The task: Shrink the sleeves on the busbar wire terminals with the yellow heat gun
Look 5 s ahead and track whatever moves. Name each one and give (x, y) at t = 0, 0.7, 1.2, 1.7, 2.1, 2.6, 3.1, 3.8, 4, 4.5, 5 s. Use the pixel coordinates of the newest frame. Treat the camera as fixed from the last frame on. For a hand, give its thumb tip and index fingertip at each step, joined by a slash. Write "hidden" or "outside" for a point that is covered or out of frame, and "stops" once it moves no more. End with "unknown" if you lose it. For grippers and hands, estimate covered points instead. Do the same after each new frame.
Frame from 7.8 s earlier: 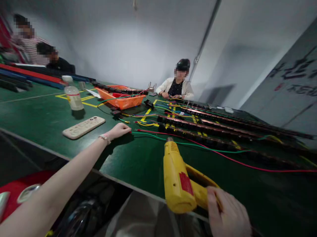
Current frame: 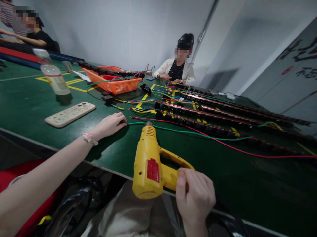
yellow heat gun: (151, 166) (130, 162) (167, 165) (175, 165) (147, 160) (128, 157) (138, 160) (181, 169) (177, 167) (142, 164) (127, 159)
left hand: (127, 124)/(125, 124) (127, 120)/(125, 123) (127, 118)/(119, 124) (127, 115)/(120, 123) (126, 117)/(121, 123) (126, 116)/(121, 123) (126, 117)/(119, 122) (126, 117)/(121, 123) (126, 117)/(121, 123) (126, 118)/(120, 122) (126, 117)/(119, 121)
right hand: (183, 173)/(179, 174) (145, 177)/(156, 164) (182, 183)/(192, 170) (200, 175)/(200, 176) (172, 166)/(169, 170) (147, 159)/(146, 160) (155, 160)/(155, 163) (200, 174)/(198, 174) (197, 174)/(195, 177) (161, 167)/(160, 171) (149, 164)/(150, 160)

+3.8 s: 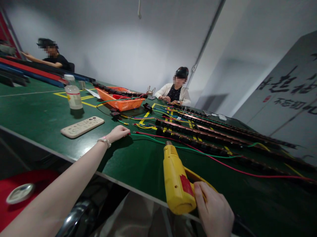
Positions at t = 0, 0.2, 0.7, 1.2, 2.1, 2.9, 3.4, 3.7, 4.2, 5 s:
yellow heat gun: (179, 182) (176, 180) (145, 175) (132, 169) (177, 182) (155, 174) (134, 168) (135, 170) (159, 178) (172, 180)
right hand: (196, 186)/(195, 188) (193, 186)/(192, 190) (162, 177)/(161, 182) (151, 174)/(152, 171) (202, 196)/(202, 191) (179, 186)/(178, 186) (157, 177)/(156, 176) (158, 180)/(157, 175) (189, 189)/(182, 183) (201, 196)/(196, 191)

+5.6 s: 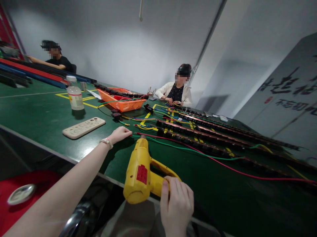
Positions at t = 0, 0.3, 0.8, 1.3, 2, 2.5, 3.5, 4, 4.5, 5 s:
yellow heat gun: (142, 172) (132, 171) (136, 172) (164, 180) (169, 179) (147, 173) (134, 172) (164, 173) (170, 175) (151, 169)
right hand: (166, 183)/(164, 181) (157, 180)/(155, 178) (153, 184)/(160, 178) (187, 192)/(189, 187) (194, 195)/(194, 193) (168, 188)/(169, 181) (147, 188)/(158, 174) (177, 192)/(188, 182) (191, 193)/(193, 184) (170, 185)/(172, 176)

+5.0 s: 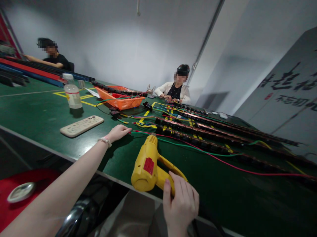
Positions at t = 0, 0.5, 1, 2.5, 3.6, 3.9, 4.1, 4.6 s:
yellow heat gun: (149, 166) (131, 164) (135, 166) (158, 170) (120, 165) (126, 167) (134, 167) (156, 170)
right hand: (168, 181)/(170, 172) (147, 180)/(154, 170) (148, 183)/(159, 171) (166, 191)/(181, 182) (130, 184)/(144, 170) (136, 187)/(151, 172) (144, 188)/(159, 175) (165, 193)/(180, 182)

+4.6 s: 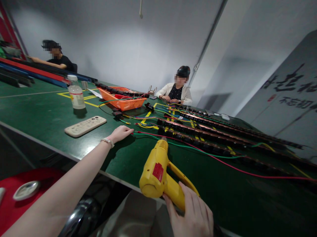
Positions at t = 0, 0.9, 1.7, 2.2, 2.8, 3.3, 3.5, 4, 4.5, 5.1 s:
yellow heat gun: (158, 171) (146, 167) (121, 166) (129, 166) (155, 170) (164, 171) (161, 170) (134, 165) (123, 165) (140, 167)
right hand: (167, 194)/(182, 183) (154, 189)/(169, 178) (131, 187)/(146, 172) (139, 186)/(153, 173) (165, 191)/(178, 181) (172, 193)/(187, 184) (169, 191)/(184, 183) (144, 184)/(157, 173) (134, 185)/(147, 170) (151, 187)/(163, 178)

